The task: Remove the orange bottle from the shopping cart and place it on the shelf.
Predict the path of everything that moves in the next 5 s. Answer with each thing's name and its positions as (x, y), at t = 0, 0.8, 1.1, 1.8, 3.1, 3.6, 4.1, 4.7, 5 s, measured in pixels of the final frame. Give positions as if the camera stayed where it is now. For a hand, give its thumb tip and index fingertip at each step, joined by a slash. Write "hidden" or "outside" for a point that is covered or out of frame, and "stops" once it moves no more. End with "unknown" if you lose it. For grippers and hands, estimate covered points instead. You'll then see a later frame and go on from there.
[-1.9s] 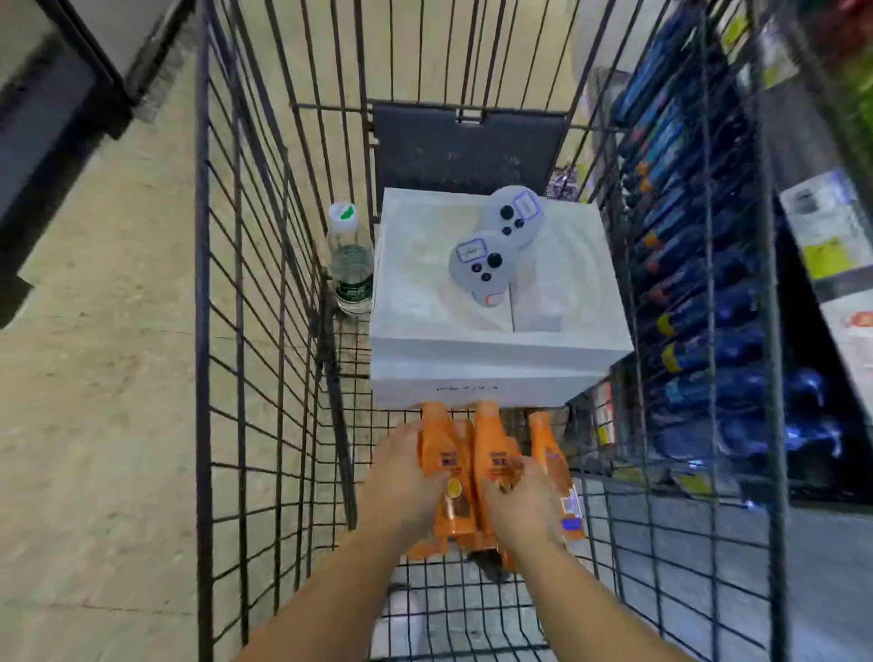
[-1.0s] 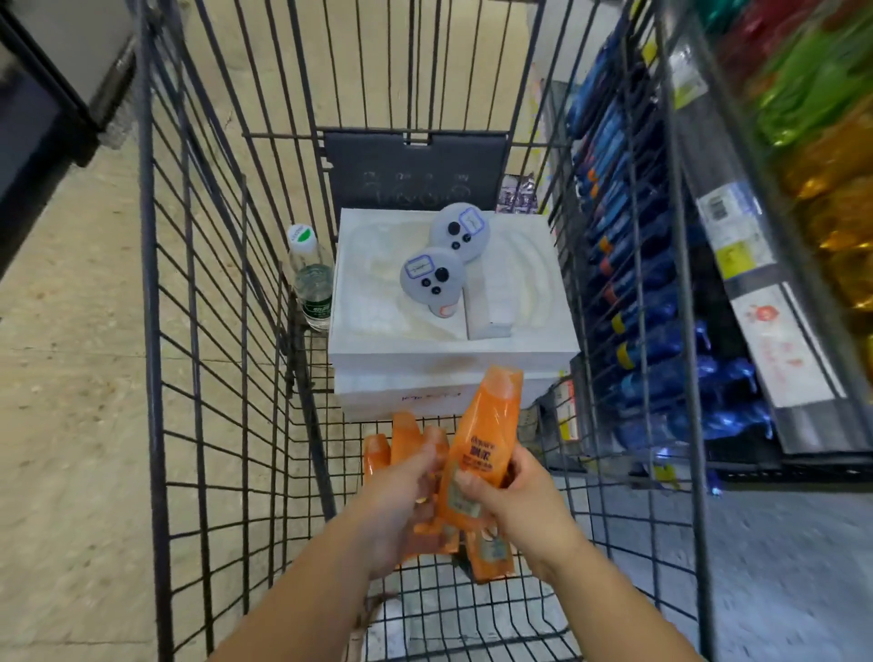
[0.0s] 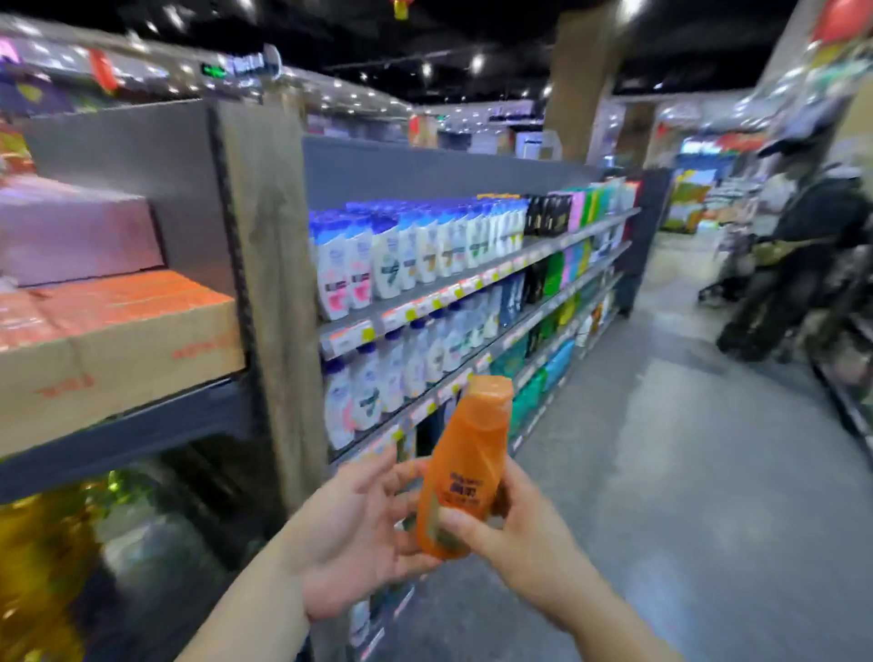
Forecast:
orange shampoo bottle: (464, 467) (614, 267) (588, 248) (526, 227) (512, 218) stops
left hand: (405, 452)/(449, 471) (587, 248)/(608, 265) (571, 236)/(589, 246) (530, 215)/(541, 217) (535, 218)/(523, 225) (528, 326)/(524, 327) (276, 634)/outside outside outside
right hand: (436, 520)/(446, 472) (613, 272)/(615, 259) (594, 250)/(594, 241) (535, 230)/(534, 221) (530, 230)/(535, 227) (531, 353)/(536, 351) (357, 583)/(355, 595) outside outside

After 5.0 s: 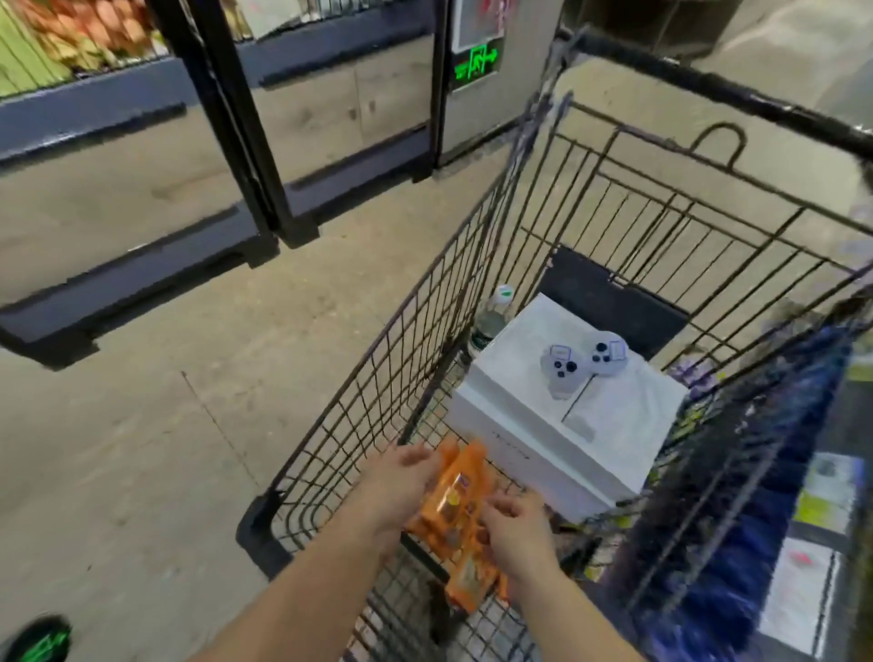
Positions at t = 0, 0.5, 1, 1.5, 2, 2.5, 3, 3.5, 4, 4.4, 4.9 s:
orange shampoo bottle: (454, 491) (450, 488) (447, 482) (544, 472) hidden hidden hidden hidden hidden hidden hidden
left hand: (452, 451)/(448, 459) (435, 472)/(438, 476) (405, 474)/(406, 479) (494, 446)/(502, 477) outside unknown
right hand: (476, 504)/(474, 506) (441, 479)/(471, 484) (425, 488)/(443, 491) (507, 491)/(531, 471) unknown

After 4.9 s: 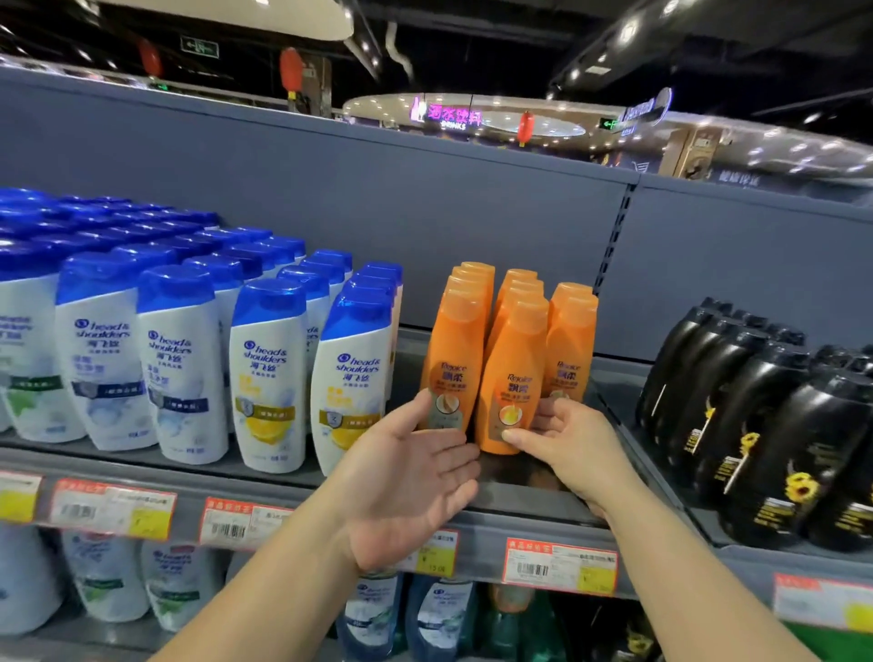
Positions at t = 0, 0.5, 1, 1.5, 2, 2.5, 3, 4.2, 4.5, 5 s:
left hand: (439, 389)/(470, 435) (434, 394)/(458, 441) (202, 463)/(304, 499) unknown
right hand: (502, 435)/(513, 405) (504, 431)/(513, 410) (239, 515)/(220, 535) unknown

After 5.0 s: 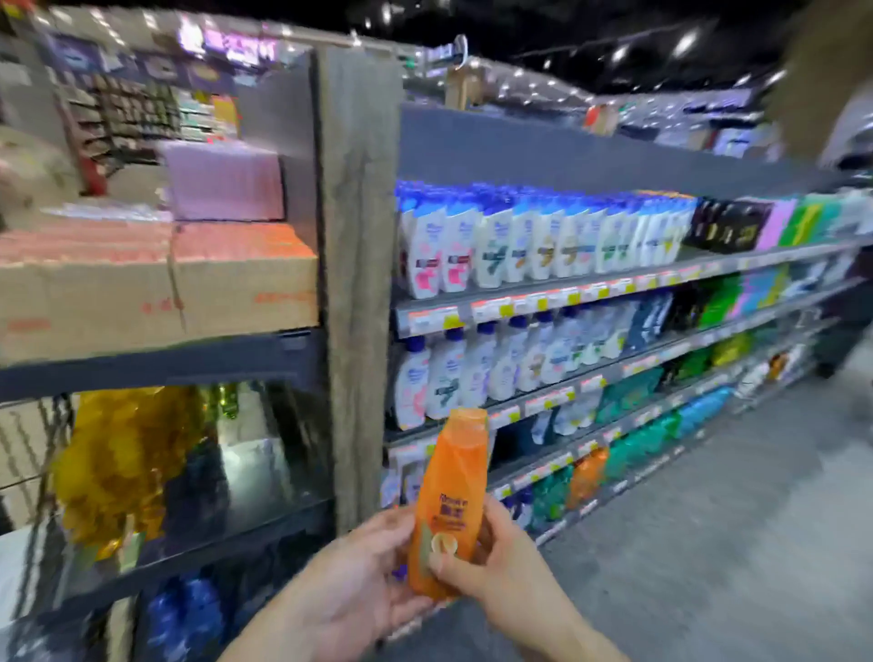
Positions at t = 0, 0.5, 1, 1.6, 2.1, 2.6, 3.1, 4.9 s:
orange shampoo bottle: (449, 502) (731, 361) (801, 301) (742, 237) (693, 227) (679, 227) stops
left hand: (423, 532)/(438, 516) (711, 374)/(712, 373) (792, 313)/(789, 312) (733, 249)/(731, 246) (698, 244)/(690, 241) (696, 244)/(695, 245) (694, 238)/(691, 237) unknown
right hand: (427, 575)/(438, 517) (711, 396)/(717, 375) (790, 324)/(784, 314) (737, 255)/(732, 246) (691, 243)/(685, 233) (679, 243)/(676, 233) (700, 231)/(703, 224) unknown

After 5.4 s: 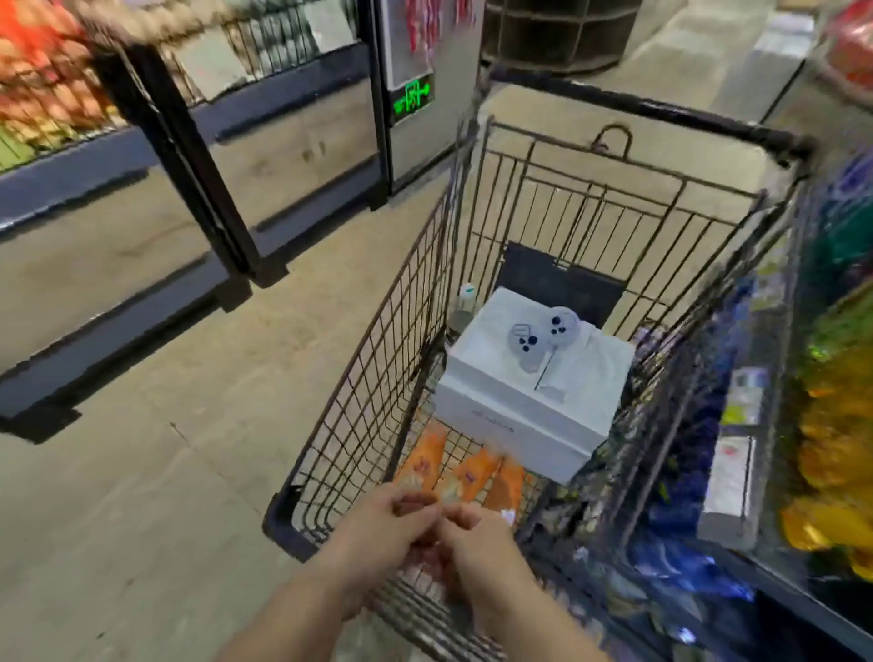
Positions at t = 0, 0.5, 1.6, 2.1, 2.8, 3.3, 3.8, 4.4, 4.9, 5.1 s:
orange shampoo bottle: (423, 463) hidden outside hidden hidden hidden hidden hidden hidden hidden

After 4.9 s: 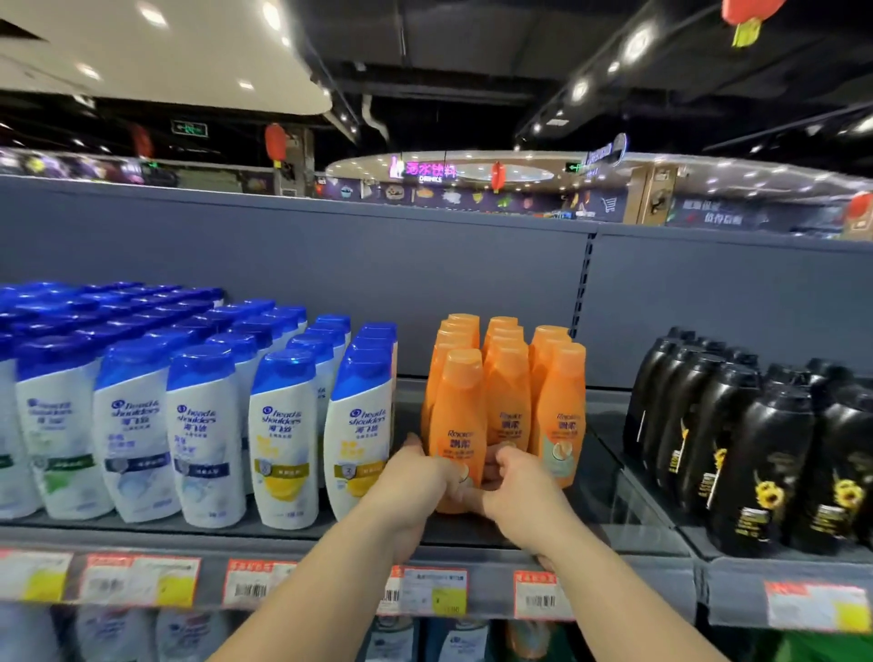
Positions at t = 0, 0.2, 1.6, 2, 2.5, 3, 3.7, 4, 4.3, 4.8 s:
orange shampoo bottle: (457, 429) (458, 428) (431, 444) hidden hidden hidden hidden hidden hidden hidden
left hand: (469, 491)/(449, 448) (471, 489)/(461, 445) (260, 608)/(263, 493) outside unknown
right hand: (444, 496)/(462, 465) (441, 495)/(465, 465) (266, 571)/(270, 584) outside unknown

